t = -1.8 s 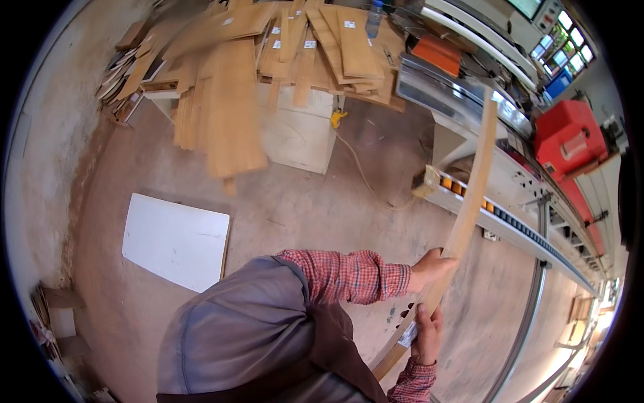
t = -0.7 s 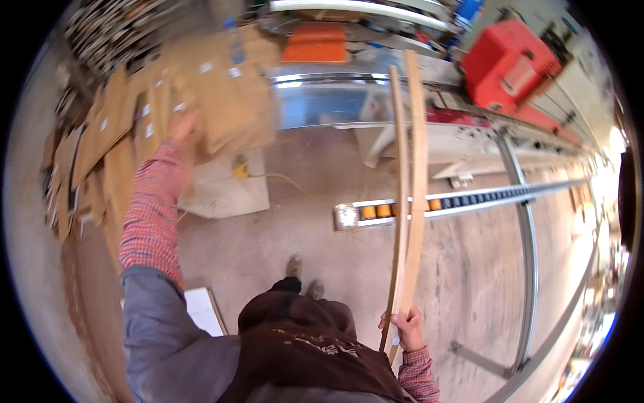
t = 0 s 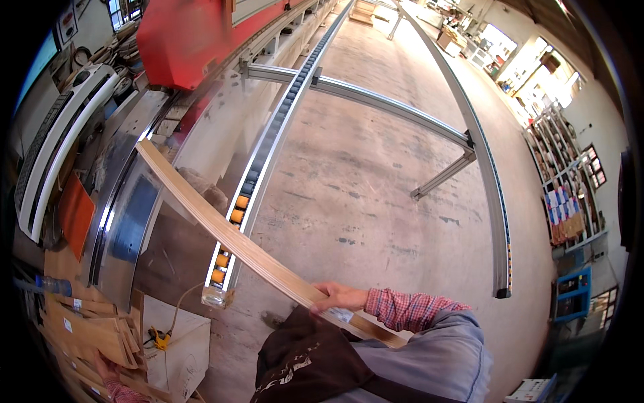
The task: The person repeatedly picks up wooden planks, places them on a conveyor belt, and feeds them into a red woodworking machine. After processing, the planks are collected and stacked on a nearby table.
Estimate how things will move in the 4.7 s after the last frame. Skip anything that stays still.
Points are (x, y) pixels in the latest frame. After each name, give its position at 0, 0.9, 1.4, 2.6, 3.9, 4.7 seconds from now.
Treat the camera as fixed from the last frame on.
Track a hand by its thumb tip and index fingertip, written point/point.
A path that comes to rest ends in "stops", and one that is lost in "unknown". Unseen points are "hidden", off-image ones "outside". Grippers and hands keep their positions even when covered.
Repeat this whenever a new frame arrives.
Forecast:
pair of long narrow wooden strips: (274, 272) (265, 225) (270, 228) (343, 265) (390, 250) (356, 251)
narrow wooden strip with label: (121, 373) (121, 373) (139, 377) (287, 391) (360, 308) (333, 265)
left hand: (92, 344)/(102, 341) (148, 392)/(152, 399) (189, 379)/(191, 386) (326, 384)/(323, 379) (402, 313)/(399, 310) (379, 279)/(373, 272)
right hand: (311, 309)/(303, 302) (322, 274)/(319, 270) (330, 273)/(325, 269) (357, 282)/(354, 278) (375, 257)/(363, 255) (340, 256)/(329, 250)

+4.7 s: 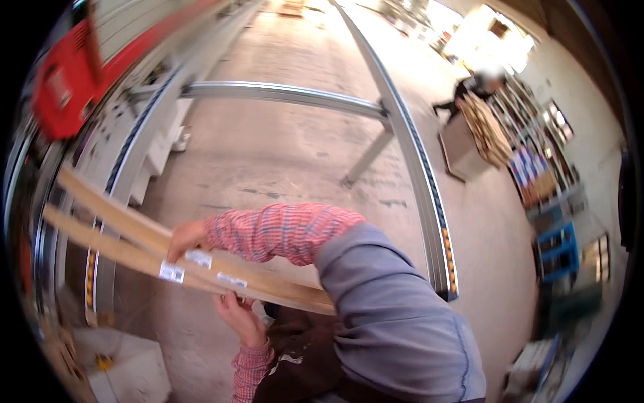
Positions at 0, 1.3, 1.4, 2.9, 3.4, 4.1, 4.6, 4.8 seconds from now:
pair of long narrow wooden strips: (201, 258) (178, 251) (177, 250) (134, 196) (134, 199) (140, 214) (215, 243) (149, 230)
narrow wooden strip with label: (176, 273) (172, 286) (172, 285) (134, 222) (130, 227) (138, 247) (127, 263) (128, 253)
left hand: (230, 289)/(226, 280) (76, 195)/(72, 189) (75, 193)/(70, 186) (83, 190)/(75, 176) (81, 185)/(75, 173) (79, 195)/(77, 181) (71, 188)/(69, 176) (74, 199)/(73, 188)
right hand: (174, 263)/(174, 257) (176, 268)/(175, 259) (176, 267)/(175, 258) (202, 211)/(207, 214) (192, 204)/(203, 216) (85, 171)/(94, 175) (74, 192)/(81, 188) (74, 207)/(80, 204)

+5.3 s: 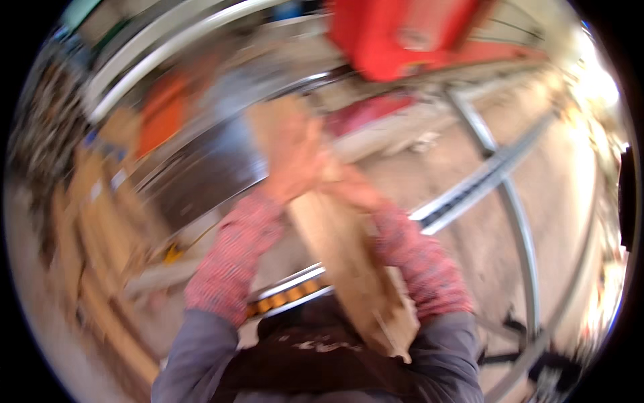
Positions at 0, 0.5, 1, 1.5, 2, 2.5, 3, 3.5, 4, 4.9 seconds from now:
pair of long narrow wooden strips: (364, 257) (365, 276) (357, 242) (367, 240) (362, 235) (362, 231) (361, 220) stops
narrow wooden strip with label: (337, 257) (333, 267) (329, 239) (338, 238) (334, 235) (333, 230) (331, 223) stops
left hand: (322, 152)/(316, 118) (308, 142)/(300, 116) (299, 146)/(288, 128) (306, 147)/(300, 124) (307, 144)/(297, 122) (303, 189)/(309, 190) (303, 170)/(315, 173) stops
right hand: (316, 182)/(308, 168) (298, 176)/(314, 168) (320, 172)/(318, 174) (324, 170)/(323, 174) (315, 180)/(320, 167) (313, 179)/(314, 172) (318, 171)/(317, 171) (317, 171)/(317, 171) (314, 171)/(314, 172) (311, 140)/(314, 163)

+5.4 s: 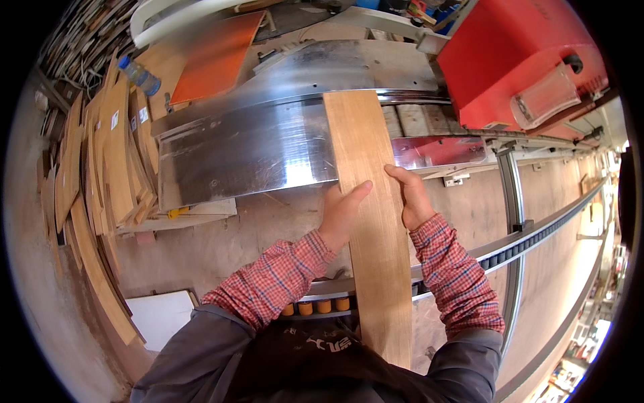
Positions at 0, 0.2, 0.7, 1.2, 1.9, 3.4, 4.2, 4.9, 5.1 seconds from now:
pair of long narrow wooden strips: (391, 264) (392, 262) (395, 250) (400, 265) (404, 275) (408, 235) (418, 217) (414, 220) (406, 223)
narrow wooden strip with label: (365, 257) (367, 256) (375, 246) (377, 259) (385, 274) (388, 230) (402, 211) (400, 215) (391, 218)
plain wide wooden plank: hidden hidden (166, 226) (166, 226) (253, 241) (170, 222) (102, 192) (83, 171) (83, 171)
wide wooden plank with label: (118, 149) (118, 149) (118, 149) (118, 149) (118, 149) (118, 149) (118, 149) (122, 161) (127, 159)
left hand: (368, 185)/(370, 182) (369, 184)/(372, 179) (377, 175)/(377, 175) (374, 194)/(357, 209) (241, 232)/(246, 229) (130, 180)/(146, 172) (94, 175)/(98, 180) (128, 131)/(110, 127) (130, 133)/(119, 135)
right hand: (388, 166)/(375, 170) (382, 172)/(376, 183) (386, 181)/(382, 173) (374, 183)/(371, 174) (376, 177)/(373, 178) (381, 164)/(376, 159) (404, 180)/(406, 169) (403, 186)/(406, 174) (396, 185)/(397, 171)

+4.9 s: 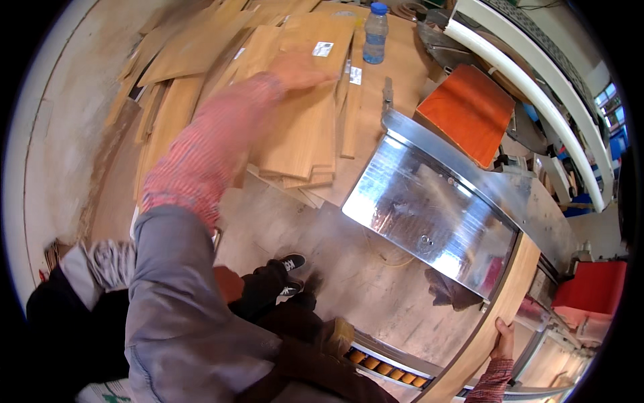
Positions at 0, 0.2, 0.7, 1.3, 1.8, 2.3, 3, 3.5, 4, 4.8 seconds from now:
pair of long narrow wooden strips: (483, 345) (479, 344) (471, 349) (444, 369) (445, 367) (451, 369) (458, 369) (462, 366) (471, 367) (488, 370)
narrow wooden strip with label: (478, 334) (472, 334) (463, 339) (434, 356) (437, 352) (444, 353) (454, 352) (459, 350) (467, 352) (485, 357)
wide wooden plank with label: (302, 96) (303, 98) (245, 156) (395, 346) (422, 324) (446, 322) (453, 316) (456, 314) (465, 319) (485, 329)
left hand: (333, 75)/(308, 47) (328, 77)/(304, 63) (276, 116)/(254, 84) (404, 345)/(404, 303) (446, 292)/(438, 278) (464, 289)/(462, 284) (467, 290)/(467, 286) (466, 292)/(467, 286) (478, 300)/(477, 294) (497, 311)/(495, 304)
right hand: (499, 321)/(500, 309) (497, 317)/(498, 304) (499, 307)/(497, 297) (496, 295)/(490, 286) (493, 301)/(489, 290) (492, 307)/(488, 296) (494, 313)/(489, 300) (496, 315)/(492, 303) (504, 319)/(499, 308) (517, 327)/(513, 316)

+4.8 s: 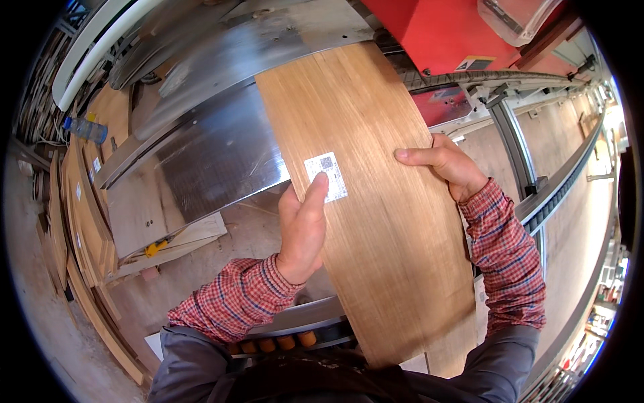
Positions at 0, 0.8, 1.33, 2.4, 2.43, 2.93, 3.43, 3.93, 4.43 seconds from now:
pair of long narrow wooden strips: (431, 242) (501, 203) (537, 175) (558, 133) (560, 126) hidden hidden hidden hidden
narrow wooden strip with label: (401, 232) (480, 199) (524, 171) (552, 132) (555, 126) hidden hidden hidden hidden
wide wooden plank with label: (347, 207) (438, 179) (496, 160) (545, 128) (548, 123) hidden hidden hidden hidden
left hand: (323, 176)/(332, 166) (419, 137)/(419, 132) (487, 111)/(481, 111) (546, 109)/(537, 114) (548, 115)/(538, 116) (439, 331)/(423, 324) outside (190, 386)/(179, 382) (103, 301)/(102, 305)
right hand: (399, 154)/(390, 145) (472, 125)/(459, 122) (512, 108)/(500, 109) (544, 91)/(540, 90) (546, 92)/(544, 90) (528, 170)/(522, 161) (333, 343)/(315, 335) (182, 286)/(166, 267) (134, 272)/(123, 254)

